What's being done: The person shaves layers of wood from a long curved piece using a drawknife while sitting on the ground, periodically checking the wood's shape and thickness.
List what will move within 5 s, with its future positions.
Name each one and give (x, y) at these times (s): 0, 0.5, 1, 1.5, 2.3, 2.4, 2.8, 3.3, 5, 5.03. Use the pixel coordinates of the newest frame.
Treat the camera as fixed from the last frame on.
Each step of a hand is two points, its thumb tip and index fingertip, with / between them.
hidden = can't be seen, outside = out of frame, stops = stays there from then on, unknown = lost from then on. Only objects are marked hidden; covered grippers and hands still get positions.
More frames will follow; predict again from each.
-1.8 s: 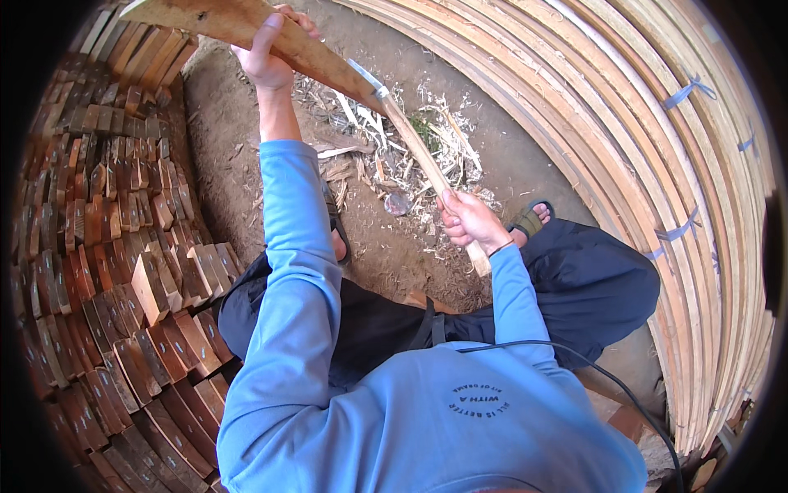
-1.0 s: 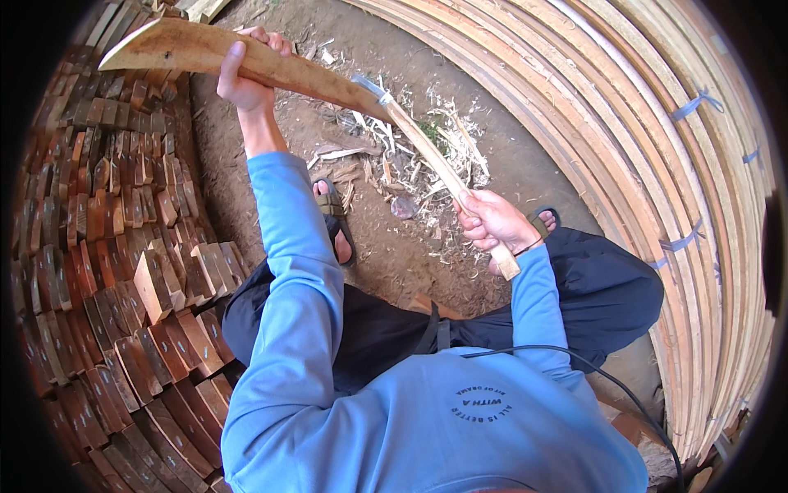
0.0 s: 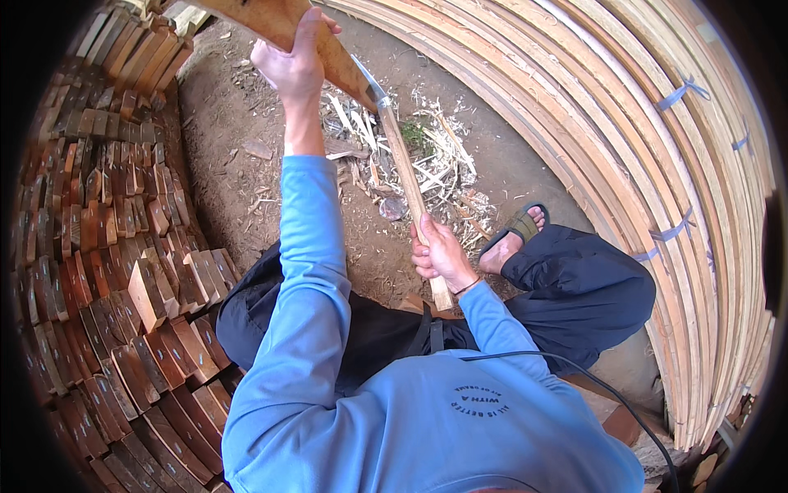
long curved wooden piece: (318, 44) (305, 39) (275, 56) (268, 48) (263, 63) (262, 67) (262, 73) (269, 64) (263, 77) (265, 77)
long-handled knife: (404, 170) (396, 171) (392, 180) (396, 174) (402, 189) (409, 198) (413, 198) (411, 184) (416, 213) (417, 210)
left hand: (305, 14)/(310, 11) outside (241, 12)/(246, 13) (273, 25)/(272, 12) (231, 38)/(236, 33) (226, 42)/(230, 37) (220, 45)/(227, 44) (240, 37)/(238, 35) (230, 49)/(235, 45) (235, 48)/(238, 43)
right hand: (424, 214)/(413, 236) (409, 217)/(407, 241) (408, 223)/(404, 246) (410, 209)/(408, 235) (424, 245)/(420, 261) (432, 256)/(428, 275) (426, 262)/(430, 278) (431, 234)/(426, 244) (430, 268)/(430, 280) (427, 260)/(427, 273)

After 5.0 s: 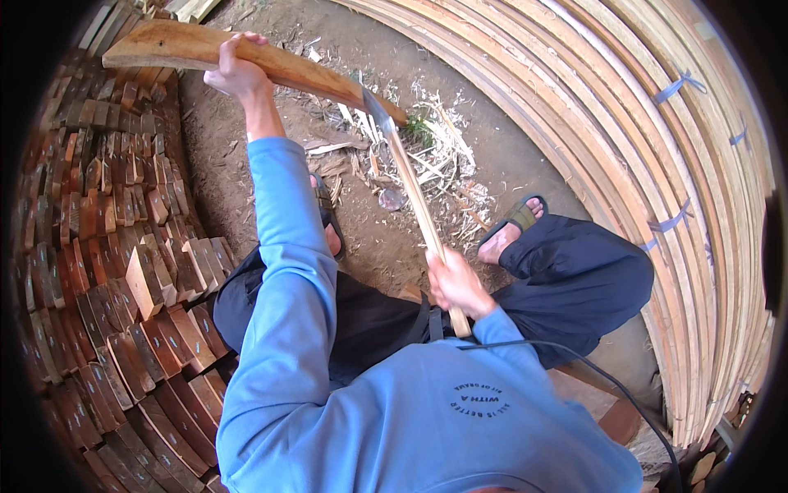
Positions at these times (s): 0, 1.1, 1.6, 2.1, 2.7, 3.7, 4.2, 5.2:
long curved wooden piece: (268, 64) (320, 54) (456, 93) (475, 124) (436, 101) hidden hidden (266, 77)
long-handled knife: (416, 197) (425, 180) (459, 147) (477, 153) (464, 145) (422, 161) (420, 117) (417, 182)
left hand: (240, 35)/(244, 31) (284, 14)/(290, 8) (540, 84)/(524, 65) (554, 147)/(549, 118) (509, 112)/(515, 79) outside unknown
right hand: (426, 248)/(426, 261) (440, 224)/(442, 239) (478, 236)/(485, 232) (486, 232)/(490, 229) (485, 238)/(487, 229) (430, 186)/(421, 195) (453, 164)/(442, 173) (439, 226)/(435, 231)

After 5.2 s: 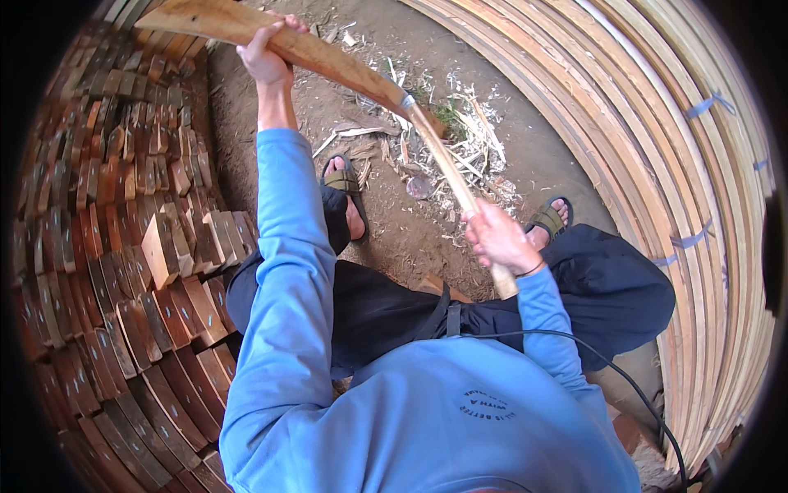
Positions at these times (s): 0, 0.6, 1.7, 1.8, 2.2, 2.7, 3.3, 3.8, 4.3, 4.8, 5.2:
long curved wooden piece: (303, 52) (328, 37) (325, 33) (318, 34) (311, 23) (328, 17) (334, 26) (329, 32) (314, 36) (328, 26) (316, 37)
long-handled knife: (449, 170) (480, 149) (435, 174) (442, 183) (441, 171) (454, 153) (468, 173) (454, 159) (443, 160) (454, 167) (449, 165)
left hand: (272, 22)/(277, 12) (308, 24)/(325, 3) outside outside outside outside outside (313, 5)/outside (283, 25)/(277, 8) (286, 15)/outside (271, 33)/(274, 11)
right hand: (468, 216)/(464, 221) (500, 186)/(494, 197) (444, 231)/(443, 242) (450, 237)/(448, 248) (450, 220)/(450, 233) (469, 191)/(468, 210) (488, 225)/(487, 242) (466, 206)/(465, 224) (460, 204)/(458, 220) (471, 217)/(470, 232) (470, 210)/(459, 217)

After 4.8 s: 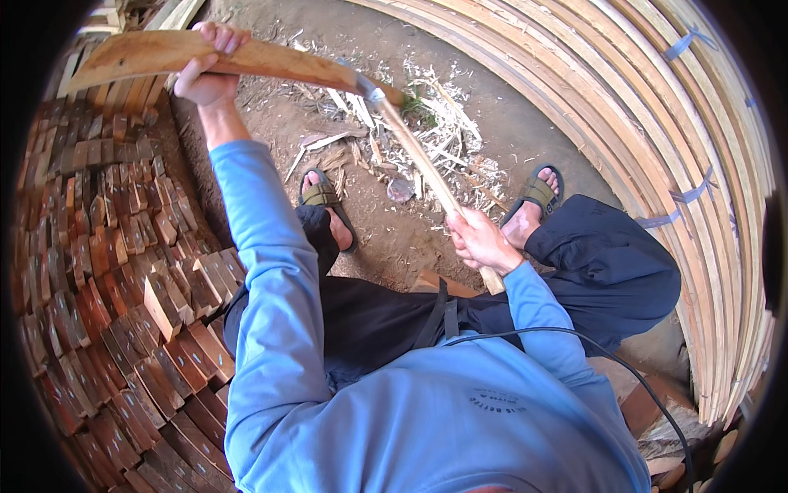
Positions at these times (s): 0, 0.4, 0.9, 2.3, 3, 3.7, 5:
long curved wooden piece: (252, 58) (244, 72) (237, 107) (258, 30) (250, 52) (279, 33) (302, 24)
long-handled knife: (422, 164) (416, 164) (404, 176) (425, 166) (420, 182) (434, 175) (437, 164)
left hand: (206, 62)/(208, 38) (199, 83)/(197, 60) (186, 123)/(180, 105) outside (181, 11)/(180, 16) outside outside
right hand: (450, 213)/(452, 229) (447, 206)/(438, 214) (431, 218)/(427, 228) (443, 210)/(441, 221) (430, 225)/(432, 237) (443, 212)/(441, 226) (454, 218)/(452, 239)

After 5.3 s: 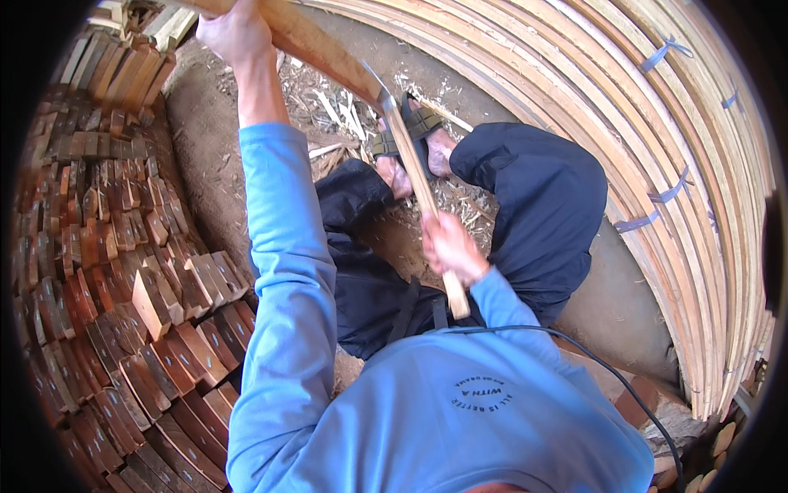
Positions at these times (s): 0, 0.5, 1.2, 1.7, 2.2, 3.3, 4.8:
long curved wooden piece: (302, 37) (319, 37) (331, 37) (331, 37) (337, 38) (345, 44) (343, 47)
long-handled knife: (416, 176) (433, 194) (439, 194) (440, 193) (445, 194) (436, 179) (438, 194)
right hand: (433, 221)/(434, 242) (443, 240)/(447, 260) (453, 244)/(456, 263) (452, 240)/(454, 259) (457, 239)/(461, 260) (452, 222)/(451, 241) (451, 243)/(448, 257)

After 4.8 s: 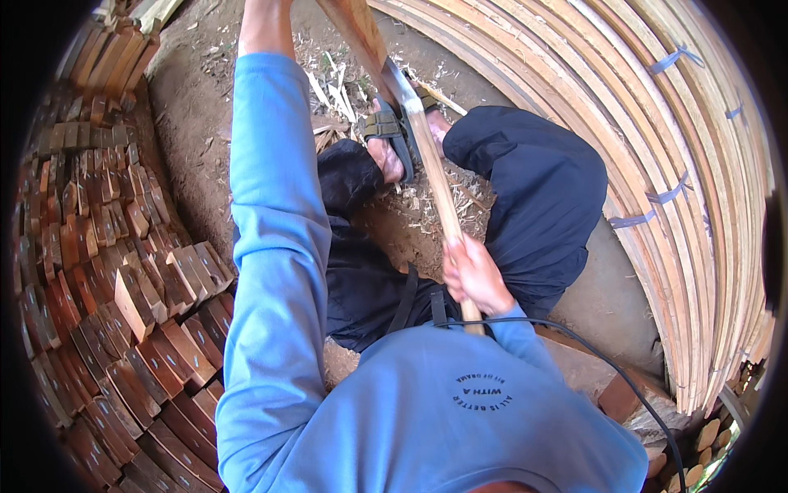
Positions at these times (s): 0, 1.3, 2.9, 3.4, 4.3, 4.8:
long curved wooden piece: (348, 18) outside (370, 17) (299, 1) (340, 19) (401, 14)
long-handled knife: (438, 182) (424, 169) (403, 169) (401, 176) (423, 177) (444, 174)
right hand: (449, 235)/(445, 249) (435, 223)/(435, 239) (397, 191)/(391, 200) (403, 192)/(391, 199) (426, 205)/(428, 220) (443, 207)/(443, 221)

